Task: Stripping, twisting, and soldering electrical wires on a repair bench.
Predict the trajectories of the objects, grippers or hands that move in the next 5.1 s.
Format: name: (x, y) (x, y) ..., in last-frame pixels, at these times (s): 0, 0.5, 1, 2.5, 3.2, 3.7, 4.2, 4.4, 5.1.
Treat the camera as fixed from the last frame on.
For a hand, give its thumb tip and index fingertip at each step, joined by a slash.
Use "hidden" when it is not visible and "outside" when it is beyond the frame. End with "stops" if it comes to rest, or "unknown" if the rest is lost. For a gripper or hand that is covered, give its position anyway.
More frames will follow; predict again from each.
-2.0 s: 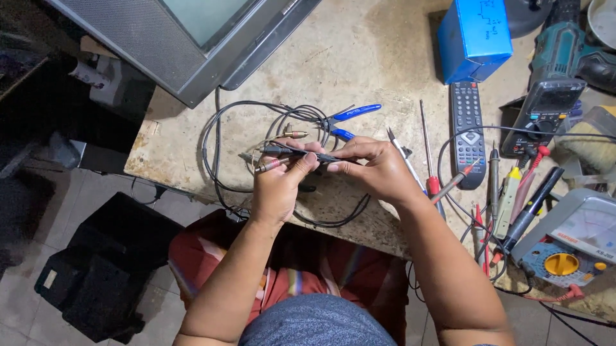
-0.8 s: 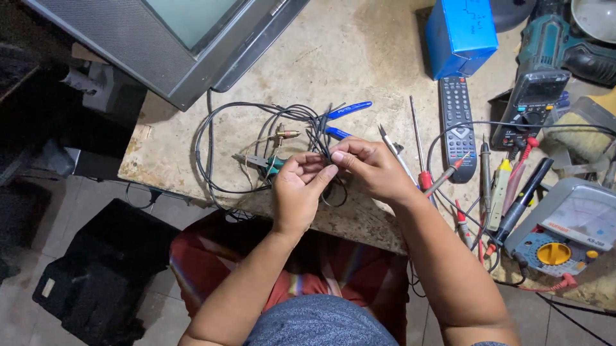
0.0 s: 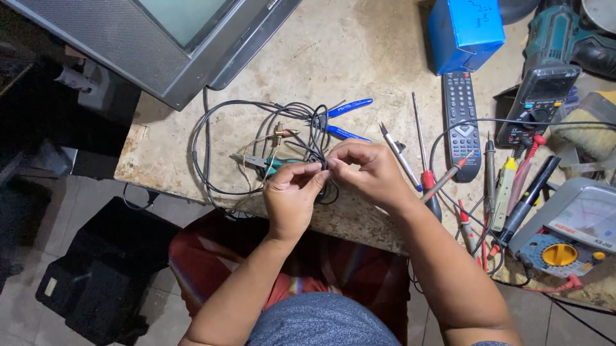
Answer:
black audio cable: (321, 161) (327, 161) (319, 158) (209, 206) (225, 206) (225, 180) (204, 120) (284, 115) (335, 226)
left hand: (330, 170)/(319, 166) (323, 170)/(319, 159) (324, 169)/(319, 163) (124, 317)/(125, 274) outside outside unknown
right hand: (327, 163)/(328, 166) (329, 161)/(327, 164) (326, 160)/(325, 162) (324, 157)/(308, 143) outside (361, 37)/(387, 8) (222, 133)/(219, 127) (302, 131)/(297, 122) (351, 227)/(347, 219)

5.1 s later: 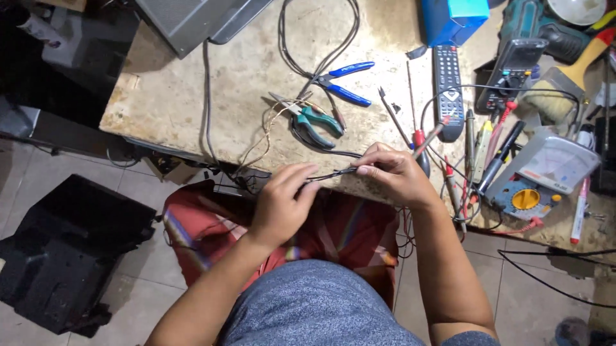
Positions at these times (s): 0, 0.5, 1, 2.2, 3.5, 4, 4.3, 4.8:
black audio cable: (343, 171) (342, 167) (338, 174) (336, 182) (332, 179) (331, 180) (330, 181) (332, 188)
left hand: (316, 184)/(318, 169) (333, 166)/(334, 164) (330, 168)/(330, 165) (332, 183)/(329, 172) (332, 183)/(319, 160) (327, 184)/(304, 172) (322, 183)/(295, 176) (328, 190)/(304, 188)
right hand: (357, 172)/(353, 166) (353, 170)/(348, 163) (348, 172)/(347, 170) (343, 182)/(346, 177) (338, 181)/(341, 179) (337, 179)/(340, 179) (344, 175)/(336, 181) (336, 183)/(331, 187)

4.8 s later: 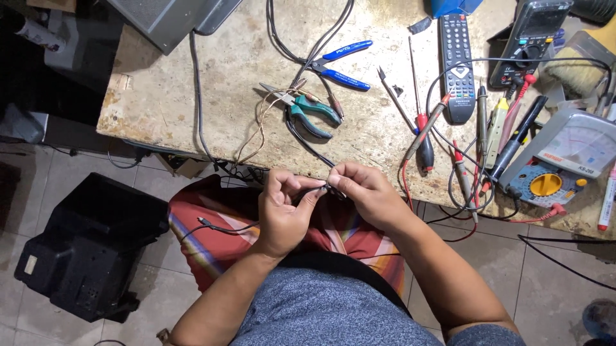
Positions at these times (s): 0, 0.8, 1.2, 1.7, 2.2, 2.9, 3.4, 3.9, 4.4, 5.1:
black audio cable: (328, 186) (320, 185) (314, 182) (318, 190) (330, 194) (310, 186) (312, 183) (328, 186) (331, 177) (365, 177)
left hand: (323, 189)/(298, 188) (306, 184)/(288, 190) (312, 184)/(296, 179) (316, 193)/(291, 192) (320, 200)/(299, 215) (303, 181)/(280, 187) (307, 182)/(289, 186) (323, 195)/(303, 209) (317, 200)/(310, 178) (338, 195)/(337, 192)
right hand: (332, 180)/(327, 185) (335, 161)/(324, 157) (327, 195)/(322, 193) (333, 200)/(329, 198) (346, 162)/(324, 165) (315, 205)/(312, 201) (326, 197)/(319, 190) (370, 156)/(365, 158) (360, 142)/(354, 140) (376, 109)/(371, 104)

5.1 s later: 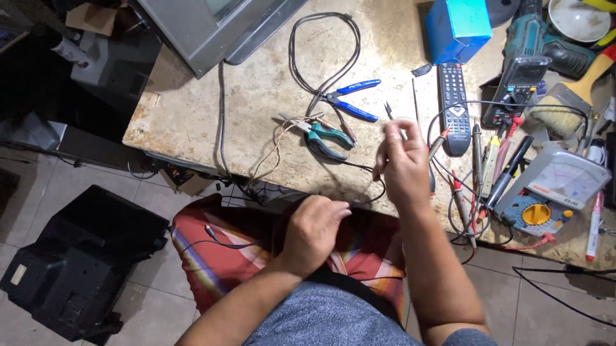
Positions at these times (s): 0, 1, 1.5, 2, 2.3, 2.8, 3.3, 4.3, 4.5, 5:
black audio cable: (373, 192) (338, 181) (320, 185) (315, 191) (312, 195) (318, 194) (298, 198) (304, 187) (324, 199) (309, 161)
left hand: (349, 208)/(347, 206) (332, 186)/(335, 186) (298, 200)/(305, 189) (305, 196)/(303, 188) (300, 194)/(297, 185) (316, 204)/(313, 196) (296, 203)/(291, 201) (171, 210)/(174, 201) (123, 187)/(130, 183) (91, 138)/(82, 132)
right hand: (385, 132)/(381, 128) (355, 156)/(348, 163) (372, 158)/(375, 154) (343, 180)/(331, 192) (326, 192)/(320, 197) (322, 199)/(319, 196) (307, 207)/(305, 203) (300, 216)/(301, 208) (338, 198)/(343, 192) (328, 154)/(339, 147)

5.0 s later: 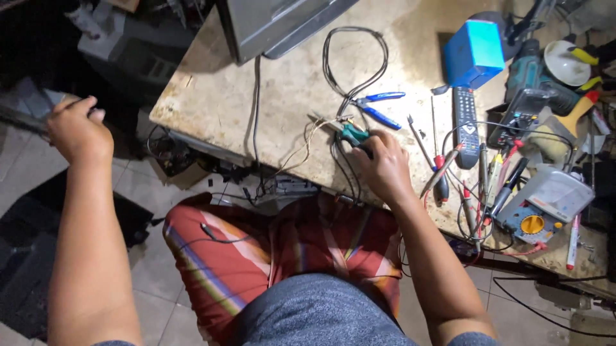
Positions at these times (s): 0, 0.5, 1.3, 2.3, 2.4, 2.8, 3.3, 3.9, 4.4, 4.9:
black audio cable: (342, 163) (342, 163) (349, 102) (365, 152) (366, 152) (361, 164) (356, 170) (365, 165) (370, 175) (358, 169)
teal-handled long-nose pliers: (350, 135) (420, 152) stops
thin beige wire with gold RCA plugs: (307, 139) (307, 139) (269, 93) (266, 102) stops
left hand: (101, 110)/(93, 102) (214, 114)/(211, 96) (265, 83)/(259, 78) (353, 151)/(357, 148) (354, 151)/(358, 149) (350, 165)/(352, 163) (346, 173)/(347, 173) (355, 167)/(357, 166) (358, 170)/(357, 172) (343, 168)/(345, 177)
right hand: (354, 152)/(363, 147) (409, 170)/(422, 168) (346, 121)/(339, 113) (363, 161)/(365, 156) (363, 161)/(365, 157) (361, 168)/(363, 165) (357, 174)/(357, 175) (359, 159)/(357, 166) (366, 150)/(356, 157) (366, 174)/(364, 173)

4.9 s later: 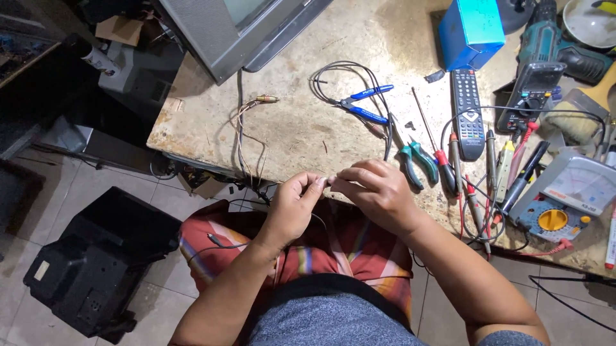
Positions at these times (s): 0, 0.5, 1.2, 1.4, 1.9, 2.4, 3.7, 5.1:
black audio cable: (327, 183) (328, 191) (335, 193) (339, 196) (327, 186) (327, 190) (340, 196) (324, 231)
left hand: (323, 178)/(327, 187) (324, 183)/(329, 192) (335, 194)/(331, 190) (327, 192)/(327, 196) (320, 184)/(325, 187) (323, 186)/(327, 189) (328, 195)/(327, 195) (321, 240)/(322, 233)
right hand: (335, 187)/(335, 185) (337, 196)/(334, 195) (337, 179)/(337, 186) (337, 182)/(336, 192) (333, 197)/(332, 196) (337, 206)/(336, 201) (368, 166)/(363, 168) (319, 236)/(331, 234)

